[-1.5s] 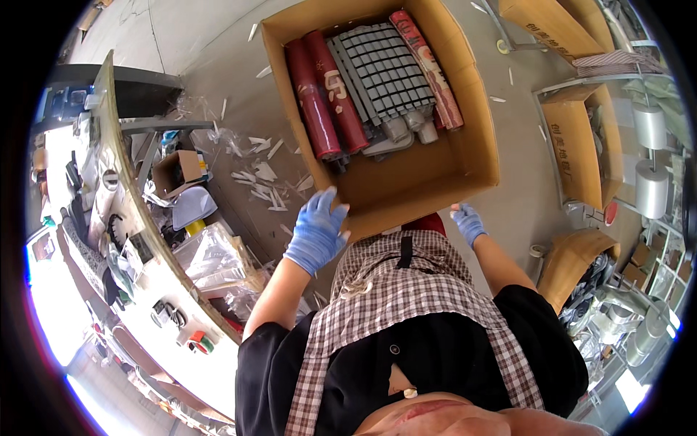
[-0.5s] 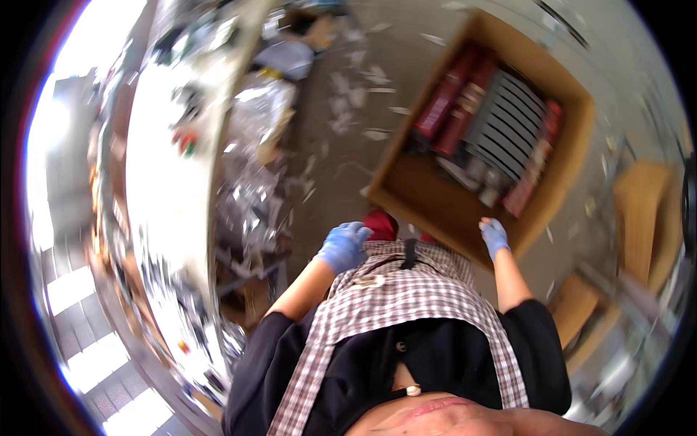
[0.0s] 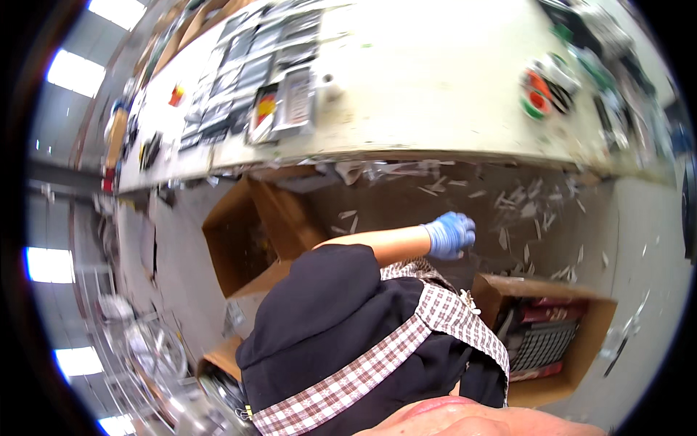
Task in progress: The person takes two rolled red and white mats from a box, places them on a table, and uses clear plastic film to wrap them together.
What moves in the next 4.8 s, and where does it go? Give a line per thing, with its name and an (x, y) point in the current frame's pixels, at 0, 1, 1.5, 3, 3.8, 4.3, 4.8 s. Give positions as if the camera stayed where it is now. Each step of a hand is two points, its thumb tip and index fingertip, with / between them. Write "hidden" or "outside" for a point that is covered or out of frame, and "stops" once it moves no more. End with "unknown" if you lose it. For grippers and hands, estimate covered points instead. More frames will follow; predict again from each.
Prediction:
left hand: (458, 256)/(468, 240) (393, 150)/(389, 131) (392, 149)/(388, 129) (387, 145)/(384, 129) (386, 143)/(378, 131) (511, 322)/(527, 316) (507, 308)/(512, 294)
right hand: (485, 345)/(484, 346) (500, 319)/(501, 316) (488, 329)/(491, 323) (482, 338)/(482, 334) (467, 352)/(470, 349) (466, 391)/(468, 390) (444, 389)/(445, 388)

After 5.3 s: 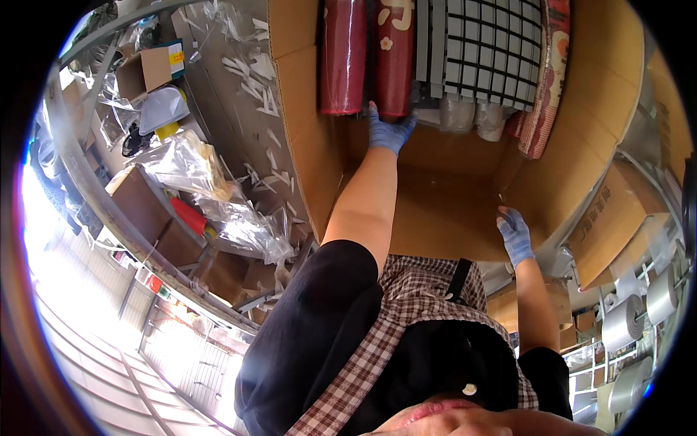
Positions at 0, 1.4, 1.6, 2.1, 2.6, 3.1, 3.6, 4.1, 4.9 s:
red and white patterned rolled mat: (551, 68) (556, 67) (555, 65) (555, 68) (555, 88) (544, 136) (460, 104) (406, 161) (212, 342)
red rolled mat with gold characters: (514, 125) (514, 125) (514, 125) (514, 125) (514, 125) (514, 125) (543, 50) (573, 128) (172, 362)
dark red rolled mat with flower print: (395, 44) (398, 59) (400, 61) (404, 68) (394, 42) outside stops
clear plastic sleeve: hidden hidden hidden hidden hidden hidden (544, 51) (573, 129) (177, 375)
clear plastic sleeve: (551, 68) (558, 67) (557, 65) (557, 69) (555, 88) (541, 135) (460, 104) (406, 160) (212, 341)
left hand: (370, 99)/(392, 100) (373, 106)/(395, 109) (388, 102)/(395, 99) (424, 118)/(386, 107) (381, 117)/(365, 113) (472, 118)/(483, 123) (444, 184)/(441, 137) (382, 281)/(391, 209) (252, 382)/(229, 361)
right hand: (498, 220)/(501, 208) (526, 141)/(557, 136) (525, 141)/(558, 135) (523, 142)/(557, 137) (523, 135)/(551, 138) (525, 192)/(525, 171) (518, 113)/(540, 115) (567, 206)/(560, 189) (283, 404)/(244, 363)

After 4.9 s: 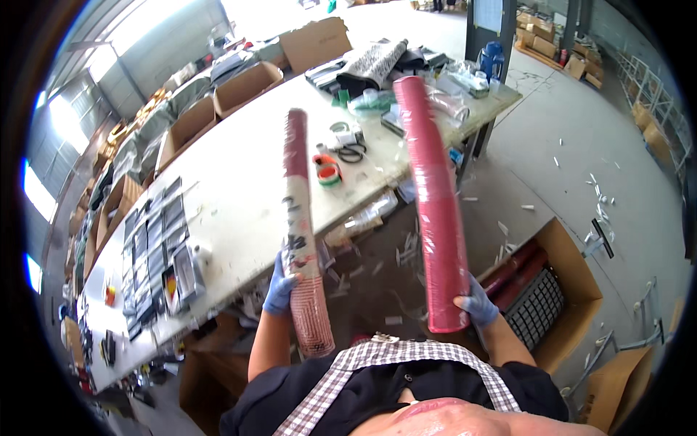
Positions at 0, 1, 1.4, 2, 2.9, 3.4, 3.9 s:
red and white patterned rolled mat: (298, 227) (250, 225) (230, 199) stops
red rolled mat with gold characters: (436, 202) (223, 99) (219, 83) (205, 104) (212, 106) (214, 104) (229, 115)
clear plastic sleeve: (436, 202) (223, 91) (218, 75) (190, 103) (205, 105) (210, 102) (235, 125)
clear plastic sleeve: (298, 227) (250, 225) (230, 199) stops
left hand: (300, 278)/(300, 248) (239, 132)/(223, 107) (219, 93)/(197, 68) (202, 111)/(184, 84) (203, 100)/(189, 80) (188, 74)/(183, 66) (165, 100)/(175, 91)
right hand: (456, 300)/(442, 268) (249, 126)/(232, 62) (212, 90)/(216, 62) (202, 102)/(199, 50) (199, 96)/(202, 77) (194, 65)/(185, 58) (204, 79)/(200, 93)

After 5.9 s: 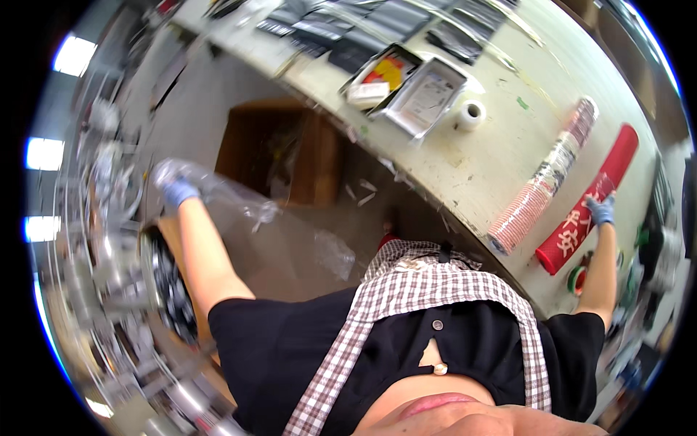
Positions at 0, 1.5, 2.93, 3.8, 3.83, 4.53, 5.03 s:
red and white patterned rolled mat: (550, 177) (632, 220) (656, 312) (646, 304) (647, 299) (647, 323) (635, 357)
red rolled mat with gold characters: (591, 202) (600, 274) stops
clear plastic sleeve: (550, 177) (632, 220) (656, 312) (646, 304) (647, 299) (647, 323) (635, 357)
left hand: (174, 180)/(170, 184) (628, 292)/(650, 202) unknown
right hand: (588, 187)/(601, 182) (604, 240)/(661, 218) unknown

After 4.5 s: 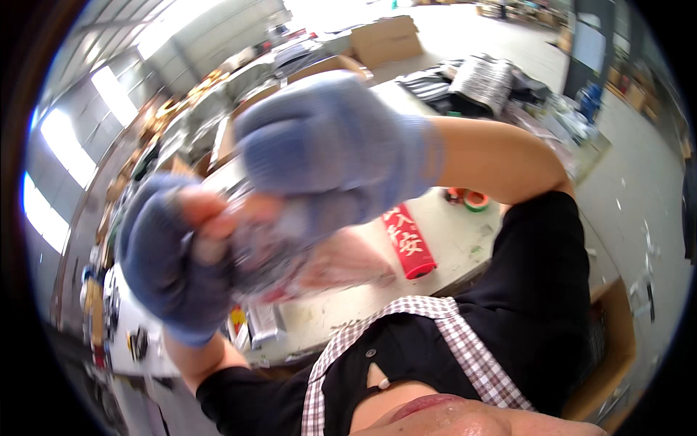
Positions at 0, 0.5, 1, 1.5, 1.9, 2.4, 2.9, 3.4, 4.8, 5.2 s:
red and white patterned rolled mat: (310, 259) (323, 294) (333, 294) (340, 265) (342, 271) (342, 302) (331, 277) (362, 286) (358, 155) (357, 168)
clear plastic sleeve: (310, 259) (317, 309) (329, 312) (336, 279) (337, 284) (337, 311) (325, 291) (359, 302) (382, 262) (357, 292)
left hand: (229, 213)/(216, 202) (264, 237)/(243, 226) (251, 220)/(240, 202) (280, 192)/(267, 166) (287, 194)/(274, 176) (299, 243)/(277, 237) (224, 212)/(239, 193) (283, 225)/(280, 193) (371, 286)/(368, 264) (352, 383)/(353, 389)
right hand: (276, 221)/(277, 175) (294, 233)/(311, 201) (319, 234)/(325, 189) (325, 161)/(333, 129) (311, 194)/(323, 148) (326, 240)/(336, 200) (334, 203)/(351, 172) (355, 184)/(378, 166) (398, 267)/(378, 261) (377, 195)/(385, 165)

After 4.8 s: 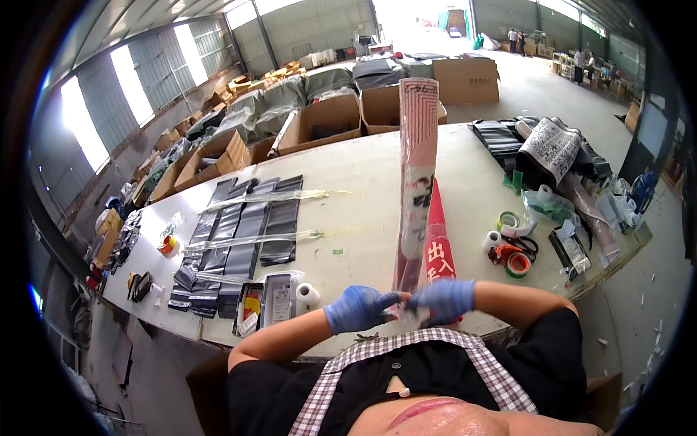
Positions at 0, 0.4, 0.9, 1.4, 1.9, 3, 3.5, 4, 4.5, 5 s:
red and white patterned rolled mat: (417, 191) (408, 201) (383, 203) (365, 193) (373, 202) (366, 207) stops
red rolled mat with gold characters: (438, 249) (438, 249) (438, 249) (438, 249) (438, 249) (438, 249) (438, 249) (438, 249) (445, 240) (454, 247)
clear plastic sleeve: (409, 300) (375, 320) (341, 338) (335, 248) (347, 262) (322, 378) (201, 395) (223, 403) hidden hidden
left hand: (391, 319)/(395, 297) (335, 401)/(334, 407) (330, 325)/(323, 318) (331, 247)/(325, 241) (346, 260)/(335, 261) (299, 377)/(307, 371) (177, 398)/(174, 401) (231, 399)/(228, 396) (200, 335)/(199, 330) (420, 277)/(413, 268)
right hand: (423, 308)/(407, 297) (420, 232)/(435, 205) (390, 231)/(394, 203) (389, 176)/(401, 158) (401, 162)/(419, 162) (369, 299)/(365, 293) (370, 317)/(372, 314) (355, 331)/(360, 326) (443, 267)/(469, 245) (464, 292)/(476, 259)

